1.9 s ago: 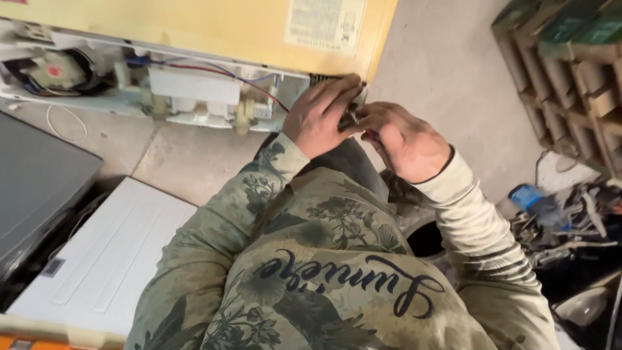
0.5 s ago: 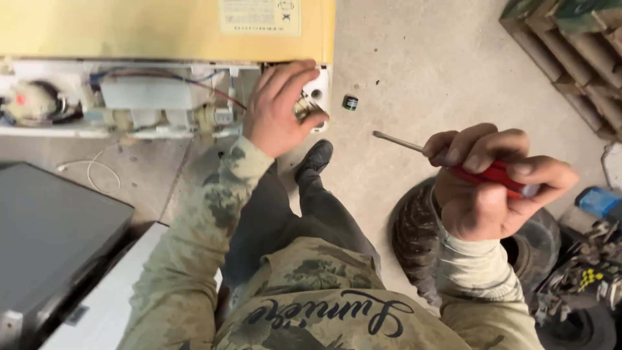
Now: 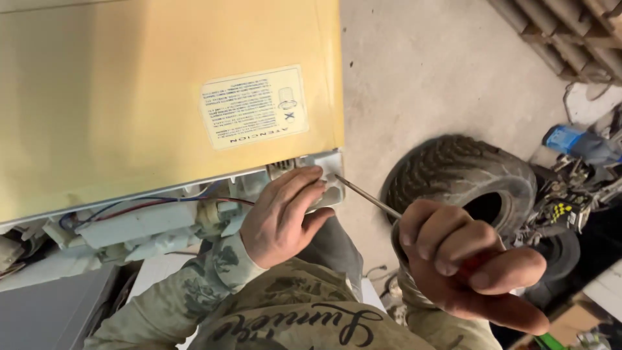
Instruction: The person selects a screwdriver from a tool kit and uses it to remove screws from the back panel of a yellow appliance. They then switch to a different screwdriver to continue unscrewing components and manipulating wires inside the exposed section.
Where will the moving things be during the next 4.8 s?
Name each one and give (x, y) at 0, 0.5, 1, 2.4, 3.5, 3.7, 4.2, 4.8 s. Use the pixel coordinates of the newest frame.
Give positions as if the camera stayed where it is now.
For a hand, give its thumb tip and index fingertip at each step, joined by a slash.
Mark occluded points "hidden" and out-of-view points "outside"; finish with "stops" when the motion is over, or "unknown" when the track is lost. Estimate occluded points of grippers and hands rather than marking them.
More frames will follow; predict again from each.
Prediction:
red-handled screwdriver: (428, 231) (348, 195) (324, 182) (326, 186) (358, 220) (353, 219) (357, 215) (358, 211)
left hand: (326, 214)/(319, 183) (331, 204)/(321, 168) (328, 203)/(317, 166) (331, 208)/(315, 172) (347, 226)/(377, 211) (345, 221)/(377, 207) (345, 219)/(369, 197) (354, 232)/(370, 202)
right hand: (551, 328)/(481, 280) (421, 269)/(393, 243) (375, 261)/(351, 237) (377, 250)/(361, 234) (349, 189)/(358, 172) (339, 207)/(344, 182) (328, 208)/(337, 191) (346, 197)/(344, 184)

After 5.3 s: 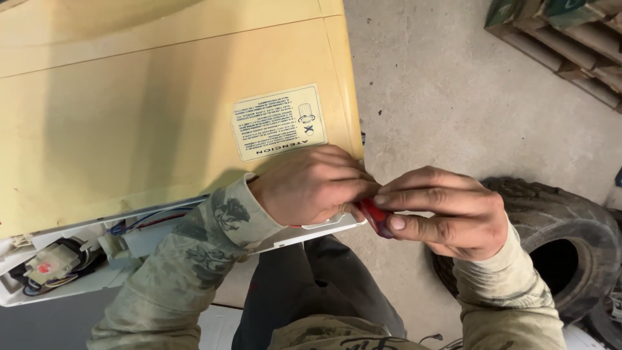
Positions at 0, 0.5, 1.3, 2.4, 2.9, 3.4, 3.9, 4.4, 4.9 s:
left hand: (360, 209)/(373, 193) (363, 203)/(376, 196) (360, 203)/(374, 196) (362, 225)/(364, 200) (358, 221)/(365, 198) (347, 207)/(365, 196) (356, 222)/(368, 203) (354, 207)/(371, 195) (352, 201)/(371, 189)
right hand: (390, 238)/(388, 220) (388, 235)/(391, 223) (380, 247)/(382, 241) (378, 241)/(383, 234) (375, 239)/(387, 233) (376, 234)/(384, 231) (378, 234)/(387, 226) (382, 231)/(385, 225) (384, 227)/(385, 224)

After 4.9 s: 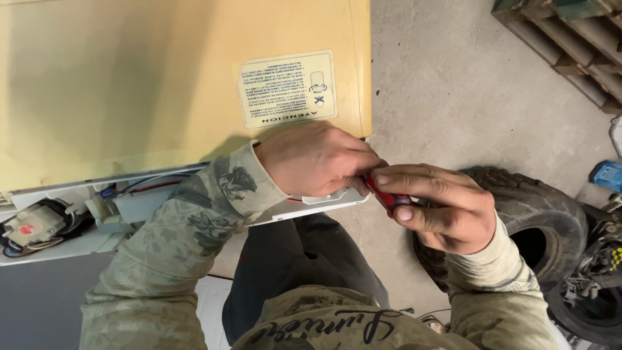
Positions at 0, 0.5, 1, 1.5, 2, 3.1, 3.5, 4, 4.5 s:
red-handled screwdriver: (384, 194) (382, 195) (383, 193) (390, 199) (387, 199) (389, 208) (390, 205) (392, 204) (389, 210)
left hand: (359, 181)/(380, 170) (353, 177)/(368, 173) (353, 178)/(368, 173) (371, 196)/(379, 166) (367, 183)/(375, 168) (365, 187)/(373, 169) (367, 182)/(376, 166) (368, 186)/(377, 167) (367, 187)/(375, 171)
right hand: (394, 210)/(399, 207) (378, 221)/(398, 209) (384, 224)/(397, 208) (400, 221)/(408, 214) (395, 219)/(400, 210) (392, 218)/(399, 214) (397, 220)/(402, 213) (401, 218)/(406, 211) (400, 229)/(402, 221)

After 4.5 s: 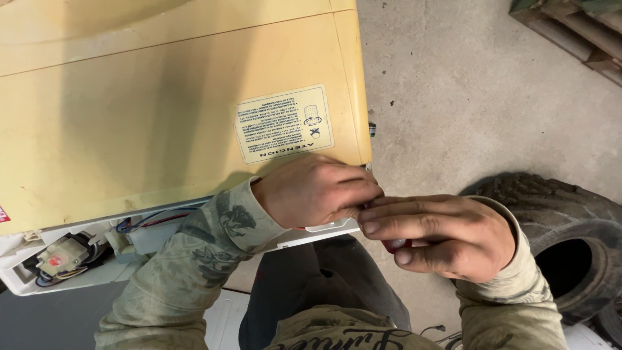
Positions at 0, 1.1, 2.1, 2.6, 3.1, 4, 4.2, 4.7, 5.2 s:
red-handled screwdriver: (390, 242) (385, 233) (388, 233) (384, 221) (387, 223) (390, 221) (388, 225) (381, 224) (383, 221)
left hand: (367, 217)/(375, 199) (371, 222)/(370, 197) (367, 205)/(376, 197) (363, 202)/(355, 197) (359, 197)/(352, 194) (355, 205)/(356, 201) (356, 208)/(358, 201) (360, 207)/(355, 199) (357, 200)/(354, 194)
right hand: (401, 264)/(401, 256) (394, 253)/(393, 246) (385, 251)/(402, 243) (395, 240)/(397, 236) (382, 242)/(403, 233) (416, 255)/(409, 220) (404, 268)/(408, 245) (388, 265)/(404, 257) (389, 262)/(398, 251)

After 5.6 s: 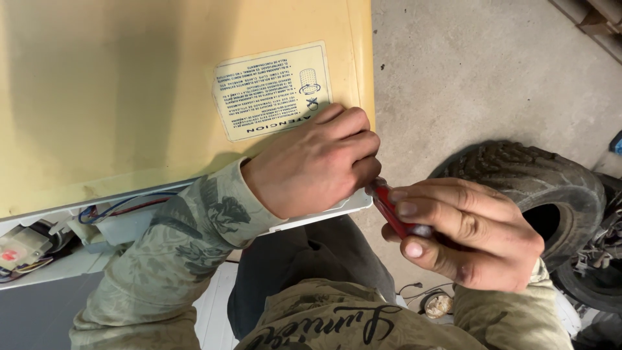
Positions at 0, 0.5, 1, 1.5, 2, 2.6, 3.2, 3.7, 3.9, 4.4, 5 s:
red-handled screwdriver: (391, 208) (390, 229) (382, 219) (386, 226) (386, 219) (376, 200) (369, 171) (375, 188) (373, 189) (424, 164) hidden
left hand: (358, 180)/(355, 176) (361, 187)/(355, 179) (352, 184)/(349, 177) (352, 181)/(349, 178) (353, 178)/(350, 177) (337, 180)/(356, 171) (353, 174)/(348, 172) (361, 173)/(353, 172) (356, 171)/(366, 168) (348, 156)/(367, 158) (352, 165)/(363, 162)
right hand: (397, 249)/(407, 241) (404, 267)/(397, 255) (391, 258)/(389, 218) (388, 253)/(387, 249) (395, 247)/(382, 221) (367, 217)/(409, 230) (392, 202)/(391, 188) (365, 202)/(408, 198) (380, 205)/(407, 183) (399, 228)/(398, 201) (430, 244)/(430, 219)

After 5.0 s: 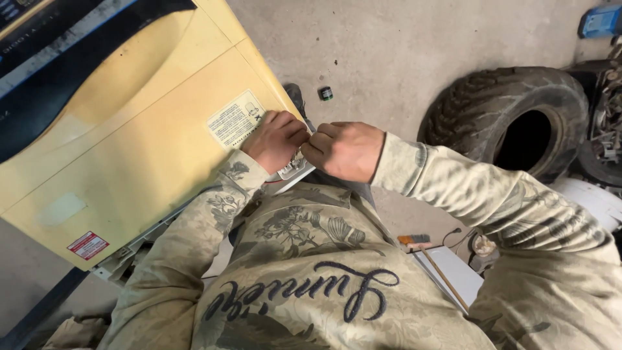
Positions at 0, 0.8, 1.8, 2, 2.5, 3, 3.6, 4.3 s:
right hand: (327, 161)/(320, 149) (328, 159)/(325, 150) (325, 158)/(322, 149) (326, 156)/(322, 147) (328, 157)/(322, 146) (326, 164)/(320, 151) (319, 167)/(322, 154) (314, 164)/(324, 159)

